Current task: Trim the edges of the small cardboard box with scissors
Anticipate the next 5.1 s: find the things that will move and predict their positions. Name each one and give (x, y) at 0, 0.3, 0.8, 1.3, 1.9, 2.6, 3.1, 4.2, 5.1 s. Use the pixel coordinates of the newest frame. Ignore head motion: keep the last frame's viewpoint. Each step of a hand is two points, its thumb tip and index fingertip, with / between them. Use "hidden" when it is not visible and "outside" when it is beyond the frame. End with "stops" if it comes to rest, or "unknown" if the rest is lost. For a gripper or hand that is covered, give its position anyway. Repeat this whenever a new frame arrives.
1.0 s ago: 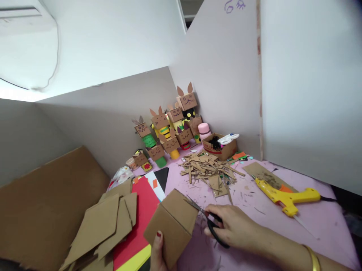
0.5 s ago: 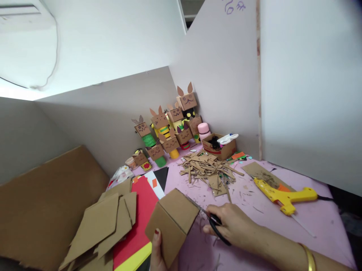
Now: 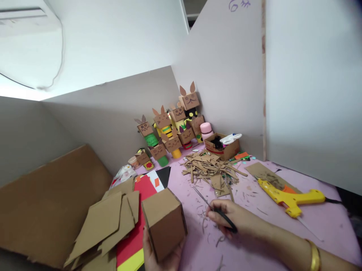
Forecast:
small cardboard box: (165, 223) (178, 225) (196, 234) (177, 223) (170, 224) (171, 224) (171, 224) (175, 226) (180, 228)
black-handled scissors: (215, 211) (214, 209) (215, 205) (215, 208) (211, 215) (215, 219) (213, 217) stops
left hand: (152, 227)/(158, 217) (165, 229)/(172, 220) (170, 230)/(178, 222) (164, 226)/(166, 216) (162, 227)/(159, 222) (158, 225)/(162, 215) (158, 226)/(162, 217) (166, 224)/(167, 216) (169, 229)/(169, 222)
right hand: (205, 213)/(210, 221) (204, 217)/(205, 214) (206, 206)/(207, 215) (203, 220)/(207, 209) (212, 228)/(212, 226) (208, 230)/(218, 230) (210, 231)/(216, 227) (209, 229)/(215, 225) (213, 222)/(215, 224)

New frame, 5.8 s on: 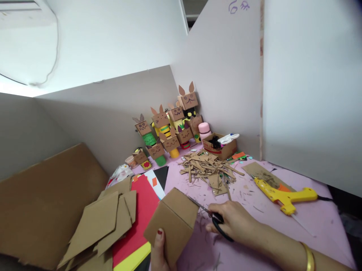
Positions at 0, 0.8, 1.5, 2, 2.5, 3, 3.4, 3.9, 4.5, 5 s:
small cardboard box: (171, 224) (171, 224) (174, 225) (184, 221) (195, 235) (169, 220) (171, 220) (170, 219) (172, 221) (174, 222)
black-handled scissors: (212, 215) (212, 216) (210, 218) (215, 201) (216, 199) (209, 213) stops
left hand: (159, 225)/(161, 217) (160, 225)/(163, 218) (159, 226)/(166, 218) (166, 224)/(173, 213) (177, 239)/(181, 223) (163, 227)/(163, 212) (167, 230)/(164, 219) (163, 227)/(161, 213) (167, 231)/(163, 213) (166, 231)/(166, 214)
right hand: (209, 227)/(213, 224) (209, 226)/(215, 226) (207, 230)/(215, 227) (206, 200)/(204, 206) (208, 192)/(204, 204) (208, 228)/(212, 225) (208, 224)/(213, 227) (208, 222)/(213, 227) (210, 223)/(212, 224) (210, 225)/(213, 223)

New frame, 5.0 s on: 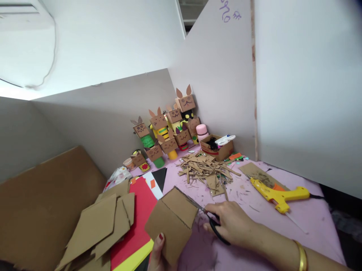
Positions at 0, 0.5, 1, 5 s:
black-handled scissors: (209, 216) (210, 215) (210, 215) (210, 204)
left hand: (164, 232)/(164, 216) (165, 233)/(166, 223) (165, 234)/(168, 224) (166, 234)/(169, 219)
right hand: (208, 226)/(210, 224) (210, 220)/(210, 223) (212, 219)/(212, 224) (208, 222)/(203, 205)

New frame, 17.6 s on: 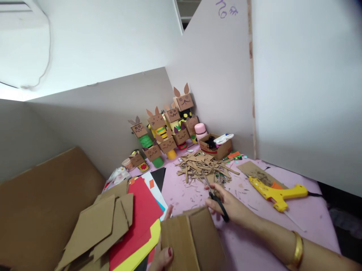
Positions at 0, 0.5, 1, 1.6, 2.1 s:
small cardboard box: (191, 241) (166, 218) (171, 222) stops
black-handled scissors: (214, 197) (209, 221) (208, 226) stops
left hand: (168, 238)/(164, 214) (159, 225)/(153, 211) (168, 228)/(158, 212) (166, 226)/(155, 211) (165, 225)/(155, 211)
right hand: (204, 200)/(204, 192) (209, 250)/(210, 229) (206, 255)/(211, 235) (207, 255)/(211, 236) (209, 256)/(213, 235)

